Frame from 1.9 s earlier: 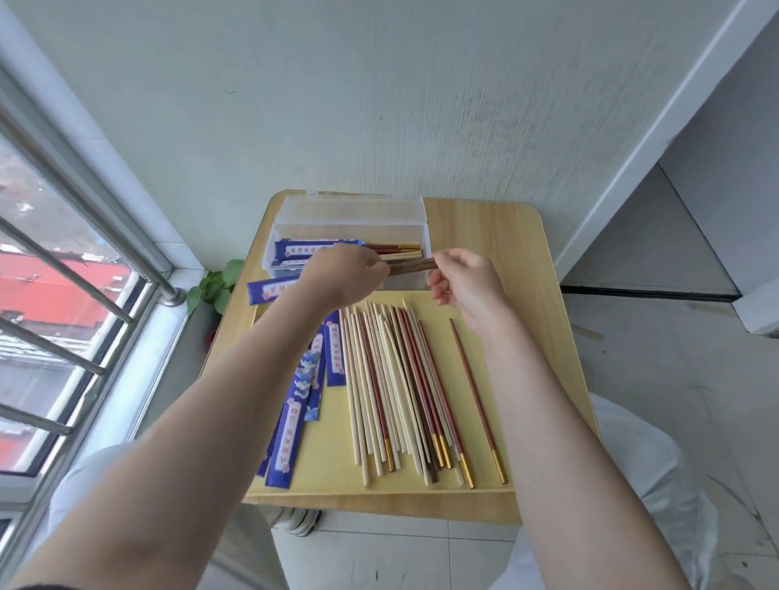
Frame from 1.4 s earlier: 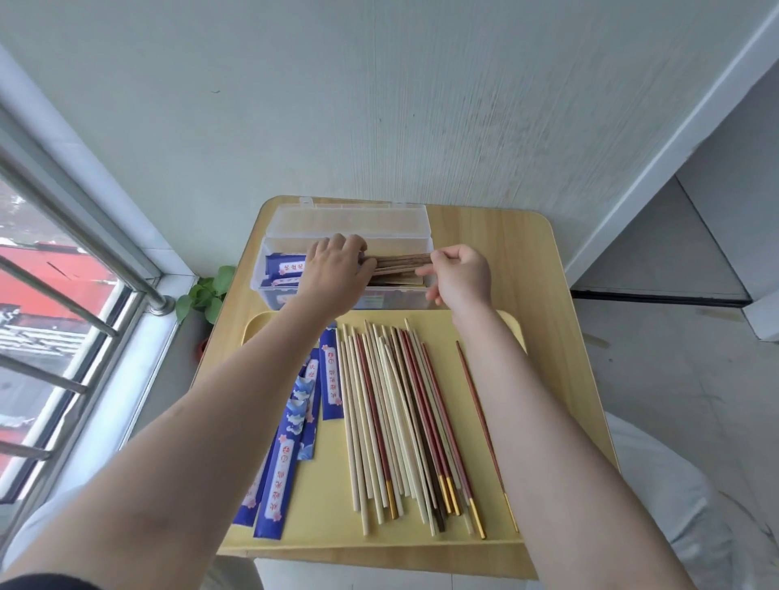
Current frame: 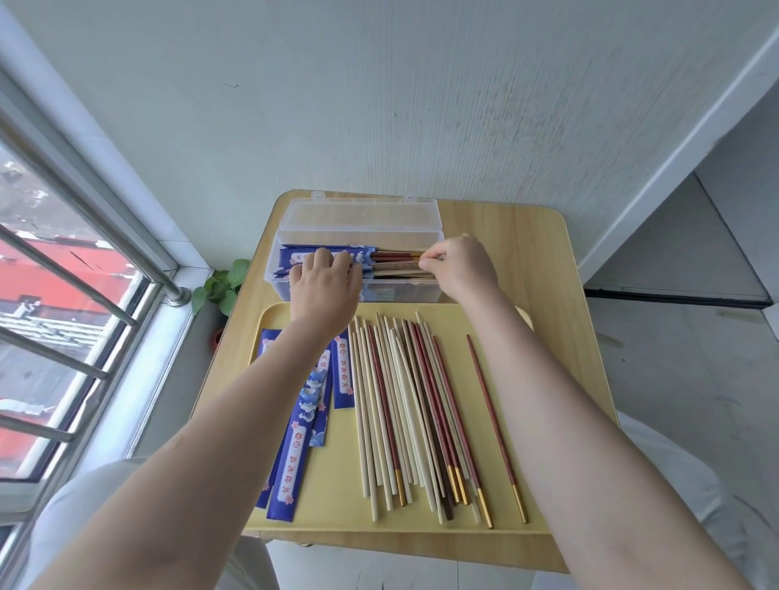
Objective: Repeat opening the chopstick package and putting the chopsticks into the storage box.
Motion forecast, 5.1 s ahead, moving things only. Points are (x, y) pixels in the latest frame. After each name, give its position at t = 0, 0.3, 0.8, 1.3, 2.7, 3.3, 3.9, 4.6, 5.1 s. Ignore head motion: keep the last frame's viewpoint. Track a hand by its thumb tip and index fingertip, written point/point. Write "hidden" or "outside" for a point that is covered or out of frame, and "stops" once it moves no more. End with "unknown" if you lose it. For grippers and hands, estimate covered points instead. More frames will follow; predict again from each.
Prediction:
blue paper chopstick sleeve: (343, 365) (343, 365) (343, 365) (343, 365) (366, 394) (364, 411) (366, 415) (364, 395) (380, 407)
red gold-ended chopstick: (460, 428) (460, 428) (460, 428) (460, 428) (460, 428) (449, 423) (453, 427) (494, 321) (465, 333)
left hand: (352, 264)/(346, 271) (352, 266)/(346, 259) (354, 264)/(343, 269) (312, 349)/(308, 361) (380, 383)/(382, 387) (387, 388)/(376, 405) (386, 384)/(383, 415) (396, 398)/(376, 409) (413, 414)/(393, 424)
right hand: (423, 258)/(422, 261) (441, 260)/(436, 259) (445, 271)/(439, 275) (340, 368)/(353, 380) (452, 395)/(459, 394) (444, 402)/(457, 406) (437, 410)/(451, 421) (467, 331)/(459, 332) (446, 344)/(437, 351)

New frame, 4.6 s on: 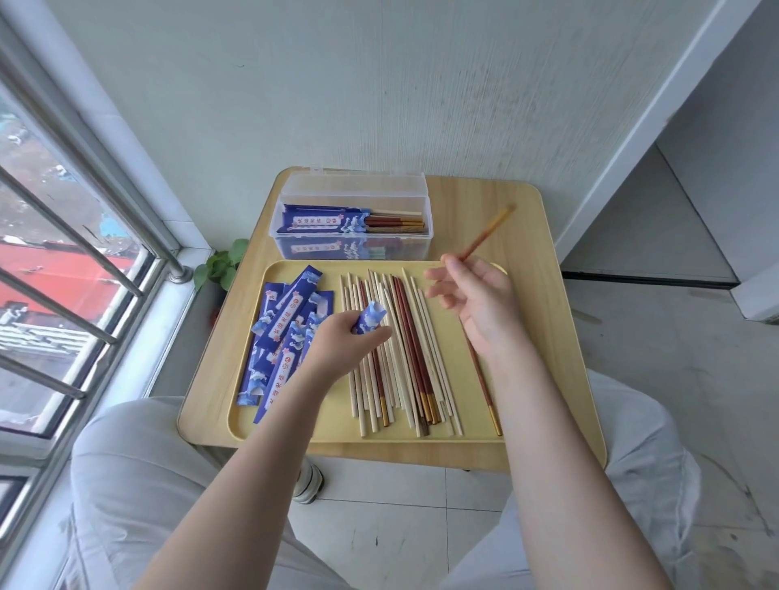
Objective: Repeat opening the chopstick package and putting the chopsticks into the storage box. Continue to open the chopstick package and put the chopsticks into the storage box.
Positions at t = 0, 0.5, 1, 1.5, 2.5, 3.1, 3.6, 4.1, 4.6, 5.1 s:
blue paper chopstick sleeve: (359, 331) (373, 340) (370, 367) (364, 377) (364, 381) (351, 375) (348, 245) (334, 213) stops
red gold-ended chopstick: (469, 252) (445, 267) (388, 304) (379, 314) (395, 318) (395, 310) (383, 230) (383, 204) (380, 210) (382, 214)
red gold-ended chopstick: (477, 369) (477, 369) (477, 369) (454, 347) (449, 268) (411, 294) (386, 228) (384, 204) (381, 212) (383, 217)
left hand: (387, 330)/(369, 340) (402, 343)/(384, 352) (409, 337)/(397, 336) (384, 328)/(388, 337) (383, 328)/(393, 351) (404, 323)/(391, 344) (386, 239)/(373, 223) (301, 216)/(275, 208) (317, 225)/(314, 211) (339, 222)/(335, 216)
right hand: (447, 262)/(440, 263) (429, 276)/(422, 283) (442, 295)/(452, 312) (448, 323)/(455, 324) (434, 279)/(426, 292) (438, 251)/(436, 241) (430, 208)/(425, 205) (434, 201)/(429, 196) (417, 202)/(411, 210) (409, 214)/(402, 225)

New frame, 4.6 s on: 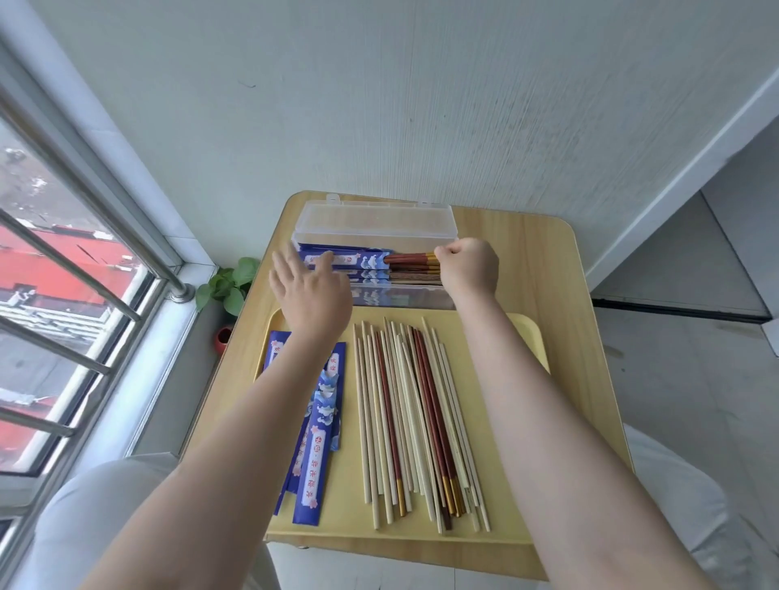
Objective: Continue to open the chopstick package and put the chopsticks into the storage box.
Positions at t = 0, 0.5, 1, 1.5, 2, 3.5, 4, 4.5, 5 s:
blue paper chopstick sleeve: (316, 446) (316, 446) (316, 446) (333, 478) (361, 446) (361, 463) (379, 448) (388, 457) (367, 505)
red gold-ended chopstick: hidden hidden hidden hidden hidden (463, 326) (505, 329) (420, 371) (374, 378)
left hand: (330, 272)/(328, 253) (355, 270)/(350, 258) (337, 380)/(324, 365) (321, 387)/(330, 356) (380, 369)/(357, 374) (386, 397)/(389, 392) (406, 400)/(385, 422) (426, 399)/(393, 417) (383, 384)/(391, 412)
right hand: (443, 249)/(435, 257) (434, 263)/(425, 274) (381, 357)/(391, 374) (390, 378)/(392, 394) (356, 409)/(362, 424) (464, 357)/(450, 343) (489, 328)/(469, 349) (436, 349)/(435, 374) (423, 418)/(440, 425)

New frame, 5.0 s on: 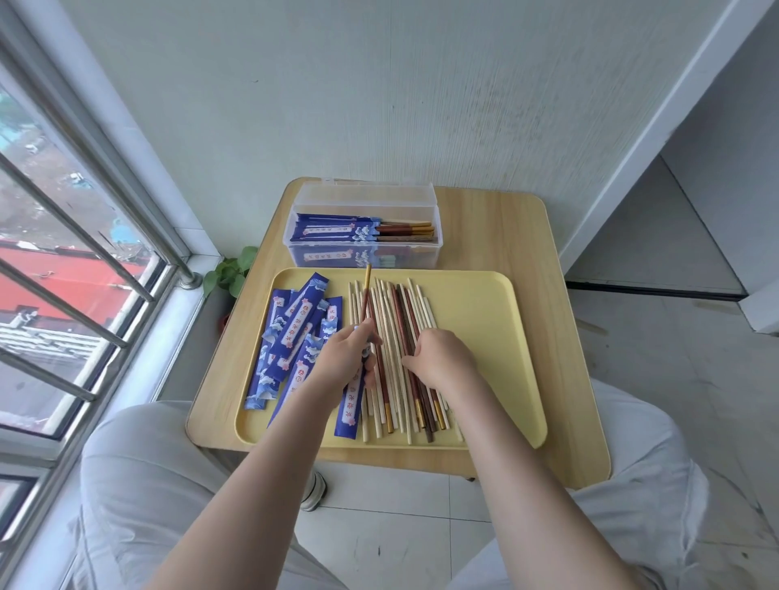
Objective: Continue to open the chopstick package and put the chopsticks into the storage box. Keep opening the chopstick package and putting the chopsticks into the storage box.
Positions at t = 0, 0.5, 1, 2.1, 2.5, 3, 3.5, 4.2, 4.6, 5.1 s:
blue paper chopstick sleeve: (354, 383) (352, 385) (355, 382) (357, 354) (361, 295) (339, 220) (337, 229) stops
red gold-ended chopstick: (364, 316) (364, 316) (370, 309) (392, 299) (387, 264) (404, 209) (390, 227) stops
red gold-ended chopstick: (411, 335) (409, 346) (457, 250) (413, 283) (391, 264) (406, 213) (391, 231) stops
blue paper chopstick sleeve: (298, 377) (298, 377) (298, 377) (298, 377) (298, 377) (298, 377) (298, 377) (298, 377) (314, 368) (354, 321)
left hand: (372, 321)/(380, 346) (370, 319)/(380, 350) (370, 316)/(387, 348) (382, 293)/(393, 339) (376, 252)/(380, 292) (398, 191)/(371, 219) (355, 229)/(354, 220) (337, 321)/(324, 314) (316, 313)/(321, 309) (345, 279)/(348, 284)
right hand: (408, 354)/(422, 358) (409, 351)/(420, 346) (439, 250)/(428, 259) (425, 236)/(425, 264) (424, 230)/(420, 225) (446, 204)/(441, 204) (431, 220)/(426, 222) (356, 335)/(371, 336) (369, 330)/(373, 338) (365, 316)/(355, 333)

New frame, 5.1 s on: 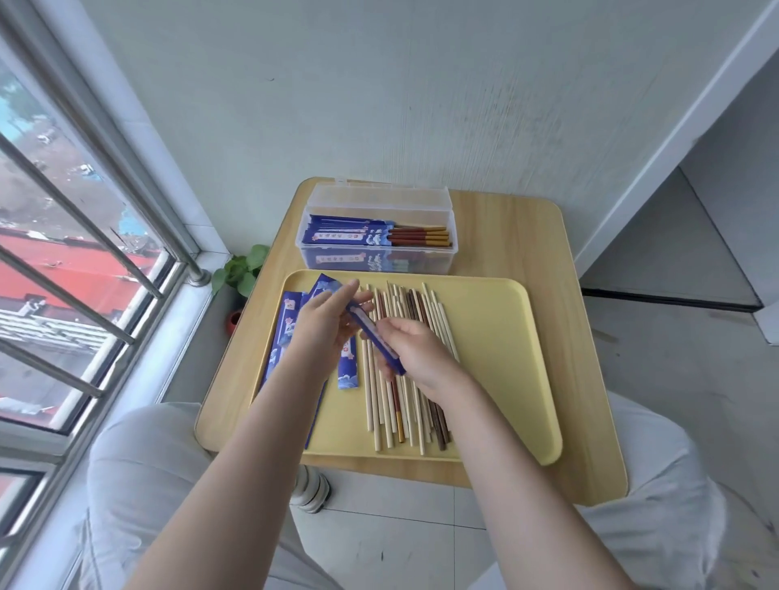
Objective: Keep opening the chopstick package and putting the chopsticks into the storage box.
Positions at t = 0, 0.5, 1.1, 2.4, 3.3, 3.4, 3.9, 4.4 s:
blue paper chopstick sleeve: (370, 331) (377, 338) (368, 370) (373, 347) (350, 381) stops
red gold-ended chopstick: (436, 382) (436, 382) (429, 352) (479, 263) (372, 325) (373, 327) (377, 327) (379, 320)
red gold-ended chopstick: (394, 387) (394, 387) (394, 387) (394, 387) (394, 387) (392, 375) (398, 357) (416, 297)
left hand: (358, 285)/(361, 290) (370, 295)/(388, 303) (388, 330)/(385, 348) (406, 346)/(388, 359) (372, 354)/(368, 361) (371, 353)/(368, 360) (377, 353)/(374, 361) (378, 347)/(375, 354)
right hand: (379, 323)/(368, 340) (411, 331)/(404, 342) (449, 361)/(444, 352) (475, 260)/(458, 280) (383, 363)/(396, 354) (391, 367)/(400, 351) (419, 357)/(411, 330) (412, 304)/(409, 294)

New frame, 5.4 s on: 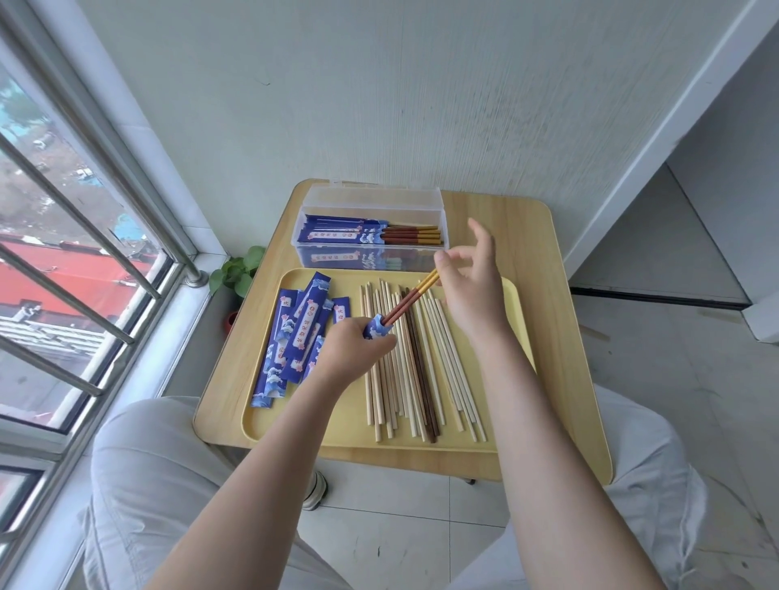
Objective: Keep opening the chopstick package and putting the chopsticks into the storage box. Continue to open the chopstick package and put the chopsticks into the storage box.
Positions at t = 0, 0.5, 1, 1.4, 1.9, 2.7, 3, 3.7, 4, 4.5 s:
blue paper chopstick sleeve: (363, 338) (362, 263) (345, 223) (345, 231) stops
red gold-ended chopstick: (392, 313) (400, 250) (397, 218) (396, 228) stops
red gold-ended chopstick: (397, 315) (403, 253) (398, 221) (397, 231) stops
blue paper chopstick sleeve: (342, 311) (342, 311) (342, 311) (342, 311) (342, 311) (356, 323) (371, 313) (362, 352) stops
dark brown chopstick: (421, 365) (421, 365) (421, 365) (421, 365) (421, 365) (421, 365) (421, 365) (419, 363) (419, 364) (429, 318)
left hand: (393, 337)/(387, 346) (390, 257)/(372, 261) (377, 244)/(356, 210) (380, 248)/(355, 219) (345, 281)/(338, 287) (348, 308)/(341, 289) (349, 301)/(356, 304) (370, 336)/(370, 352) (374, 339)/(373, 351) (378, 345)/(374, 344)
right hand: (441, 251)/(467, 222) (452, 230)/(444, 228) (441, 212)/(437, 211) (435, 210)/(428, 209) (381, 267)/(381, 274) (361, 348)/(360, 318) (387, 302)/(390, 310) (421, 347)/(427, 348) (417, 350)/(426, 348) (431, 300)/(418, 294)

